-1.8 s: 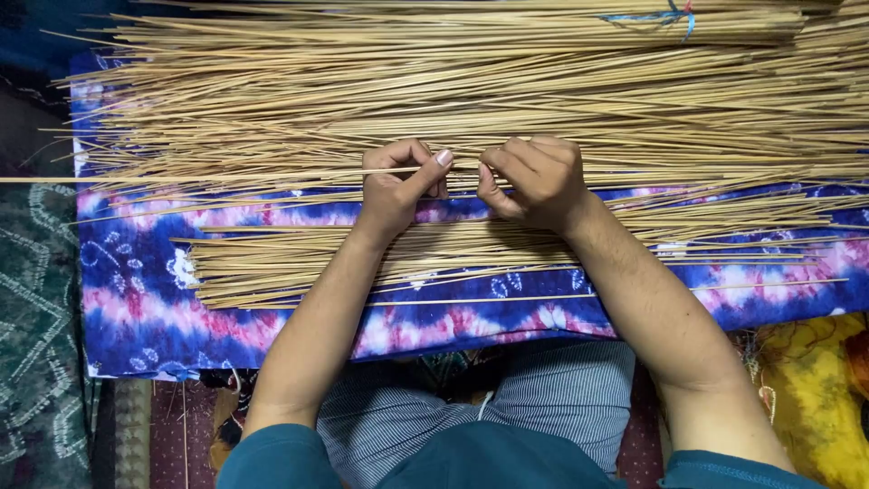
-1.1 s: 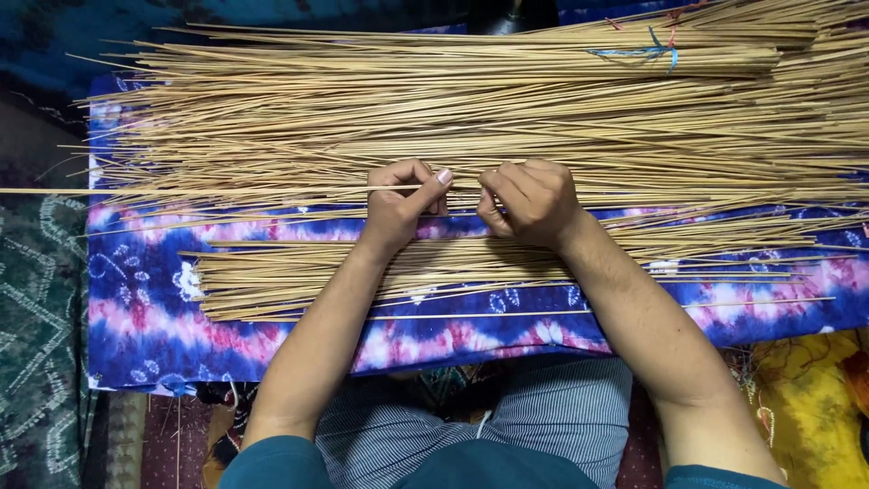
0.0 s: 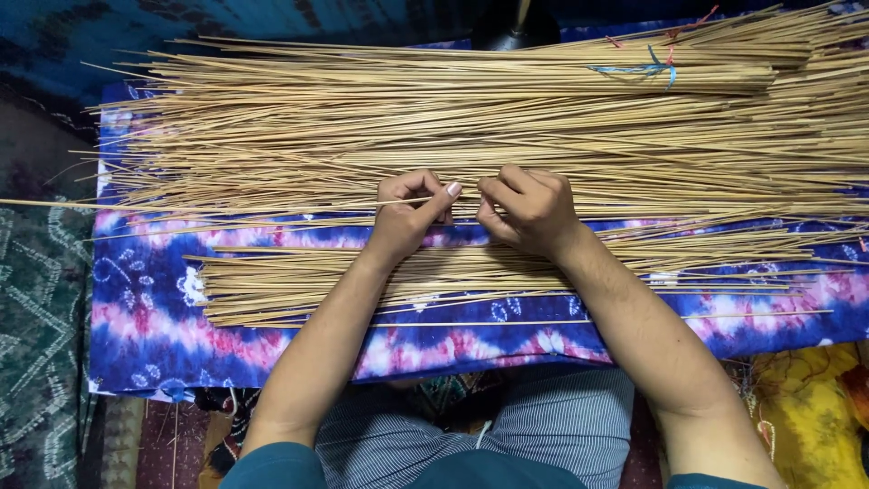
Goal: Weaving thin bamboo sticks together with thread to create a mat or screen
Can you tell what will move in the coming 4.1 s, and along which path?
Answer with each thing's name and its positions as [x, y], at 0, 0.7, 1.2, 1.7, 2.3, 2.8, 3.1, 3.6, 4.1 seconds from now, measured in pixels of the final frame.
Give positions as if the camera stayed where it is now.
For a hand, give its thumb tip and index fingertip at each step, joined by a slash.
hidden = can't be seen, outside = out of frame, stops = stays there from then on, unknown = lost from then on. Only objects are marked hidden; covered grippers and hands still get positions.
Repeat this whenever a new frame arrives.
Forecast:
thin bamboo stick: [231, 208] [228, 208] [230, 208] [236, 204] [236, 200] [240, 198] stops
left hand: [458, 190]/[445, 209] [460, 195]/[448, 212] [461, 195]/[449, 212] [463, 199]/[461, 204] [467, 205]/[464, 196] stops

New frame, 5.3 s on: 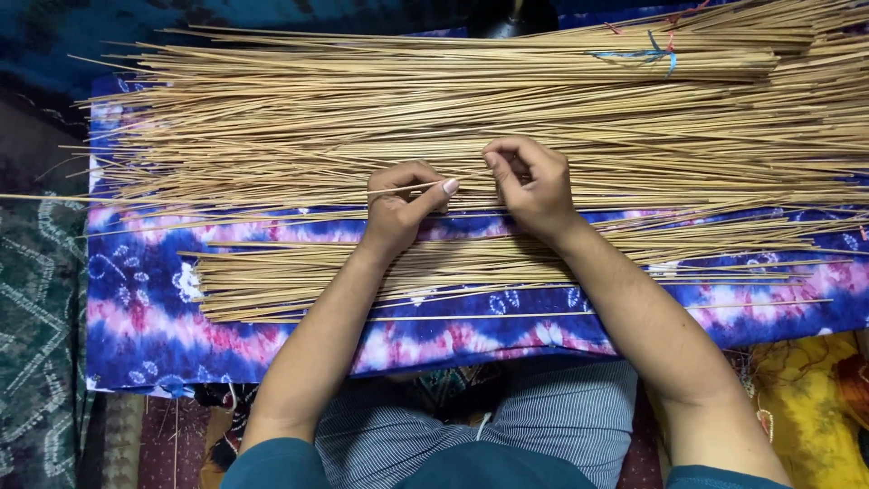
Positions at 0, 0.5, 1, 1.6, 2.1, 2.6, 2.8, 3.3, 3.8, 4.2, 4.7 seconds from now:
thin bamboo stick: [231, 198] [238, 198] [246, 201] [255, 183] [255, 186] [258, 185] [259, 182] [259, 179] stops
left hand: [456, 186]/[451, 192] [462, 195]/[456, 200] [473, 203]/[475, 184] [438, 169]/[445, 173] [433, 167]/[441, 168] [434, 169]/[442, 170] [437, 170]/[443, 171] [435, 170]/[441, 175] [434, 172]/[442, 180] [433, 172]/[441, 180] [426, 169]/[436, 177]
right hand: [492, 154]/[485, 153] [500, 151]/[499, 150] [491, 167]/[488, 164] [516, 168]/[507, 162] [510, 173]/[508, 165] [507, 178]/[506, 167] [506, 177]/[507, 167] [507, 185]/[509, 176] [508, 195]/[511, 187] [508, 197]/[509, 189] [497, 192]/[498, 181]

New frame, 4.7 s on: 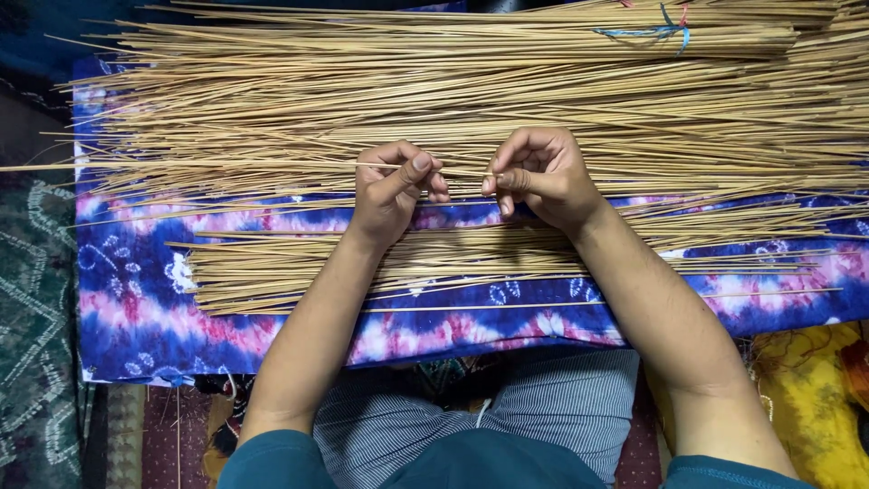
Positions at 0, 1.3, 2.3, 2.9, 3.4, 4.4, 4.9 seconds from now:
thin bamboo stick: [244, 163] [219, 169] [258, 187] [263, 183] [264, 180] [240, 287] [246, 309]
left hand: [423, 155]/[433, 163] [425, 151]/[433, 158] [474, 192]/[468, 179] [479, 204]/[469, 190] [478, 207]/[469, 193] [474, 188]/[463, 189] [468, 182]/[460, 193]
right hand: [496, 179]/[498, 167] [513, 148]/[504, 151] [477, 175]/[484, 183] [471, 192]/[483, 206] [477, 197]/[485, 217] [475, 179]/[481, 193] [472, 179]/[479, 193]

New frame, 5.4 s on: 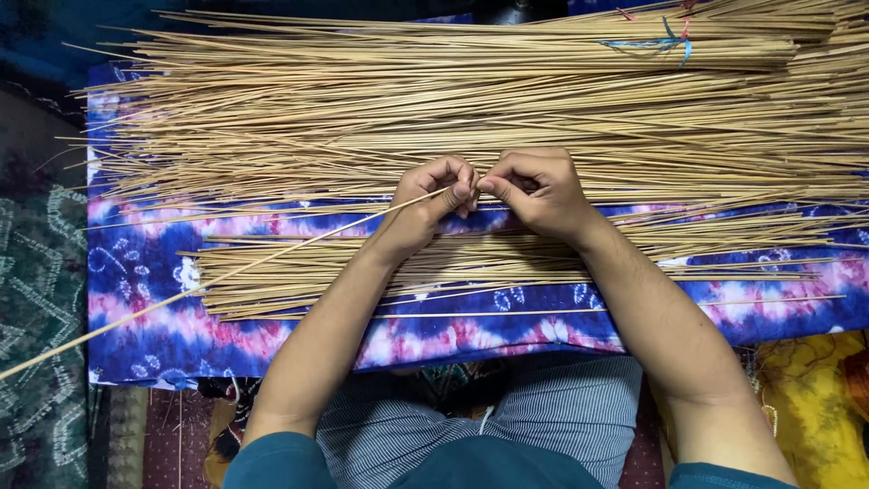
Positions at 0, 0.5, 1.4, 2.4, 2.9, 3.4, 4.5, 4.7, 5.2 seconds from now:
thin bamboo stick: [244, 268] [243, 281] [232, 178] [240, 190] [266, 206] [288, 208] [319, 224] [316, 231] [303, 224]
left hand: [471, 182]/[469, 187] [448, 169]/[455, 178] [456, 166]/[452, 168] [430, 154]/[443, 165] [448, 178]/[447, 179] [465, 206]/[472, 211] [488, 240]/[472, 241] [488, 237]/[470, 242] [479, 225]/[475, 242]
right hand: [483, 178]/[486, 192] [480, 169]/[476, 166] [477, 183]/[475, 188] [482, 171]/[481, 183] [506, 177]/[497, 187] [491, 224]/[502, 222] [483, 246]/[499, 245] [485, 242]/[501, 243] [484, 233]/[503, 240]

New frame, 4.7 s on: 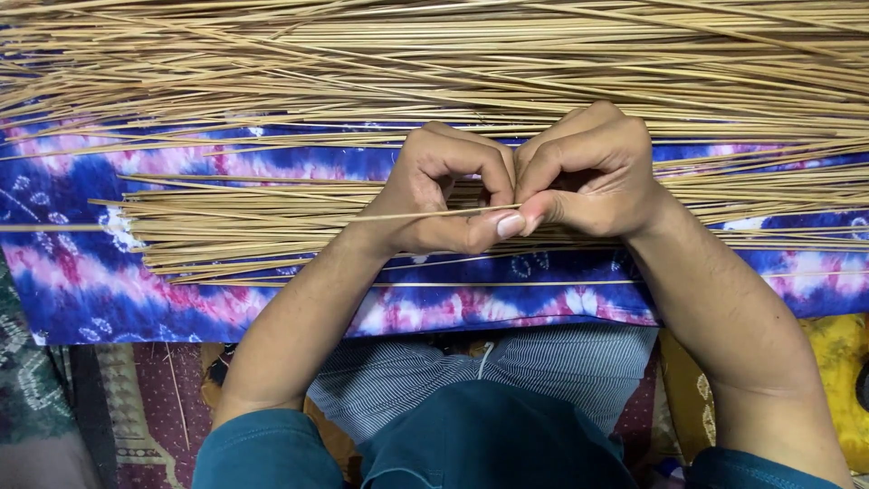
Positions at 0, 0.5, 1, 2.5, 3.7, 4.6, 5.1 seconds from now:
thin bamboo stick: [258, 223] [234, 217] [163, 212] [154, 228] [120, 205] [181, 222] [198, 223]
left hand: [523, 230]/[492, 229] [510, 216]/[499, 227] [502, 200]/[493, 218] [501, 184]/[492, 212] [496, 144]/[496, 169] [500, 165]/[504, 141] [511, 169]/[513, 156]
right hand: [512, 225]/[532, 219] [512, 213]/[536, 217] [505, 190]/[533, 201] [503, 178]/[525, 192] [574, 87]/[613, 49] [530, 144]/[602, 105] [517, 153]/[564, 122]

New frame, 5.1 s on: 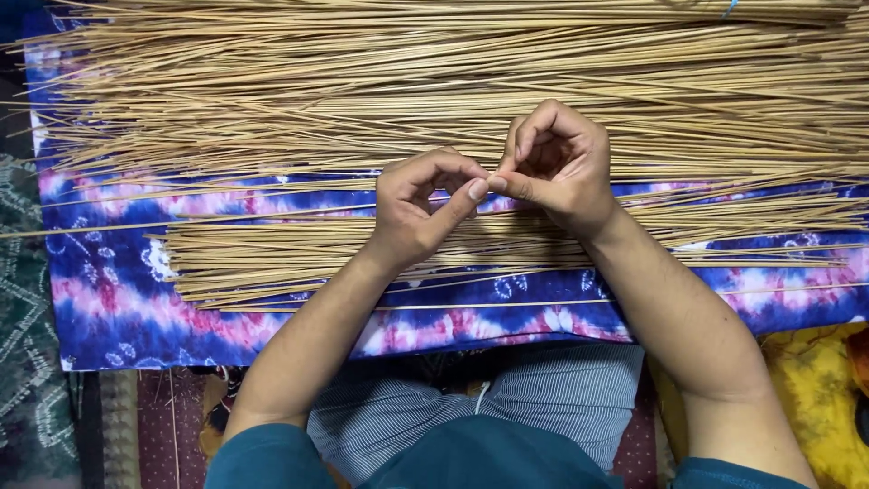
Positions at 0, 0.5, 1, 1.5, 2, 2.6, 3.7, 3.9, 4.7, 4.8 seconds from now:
thin bamboo stick: [244, 217] [224, 226] [210, 236] [208, 235] [208, 236] [208, 233] [202, 237] stops
left hand: [481, 185]/[483, 176] [484, 189]/[490, 186] [481, 190]/[487, 182] [483, 196]/[486, 187] [481, 204]/[483, 198] [477, 189]/[479, 182] [479, 166]/[469, 167] [479, 166]/[468, 168] stops
right hand: [489, 178]/[523, 156] [500, 183]/[517, 149] [494, 187]/[508, 153] [491, 187]/[508, 154] [492, 197]/[503, 164] [492, 181]/[500, 157] [488, 162]/[490, 169] [489, 161]/[491, 170] [490, 156]/[488, 160] [486, 158]/[486, 157]

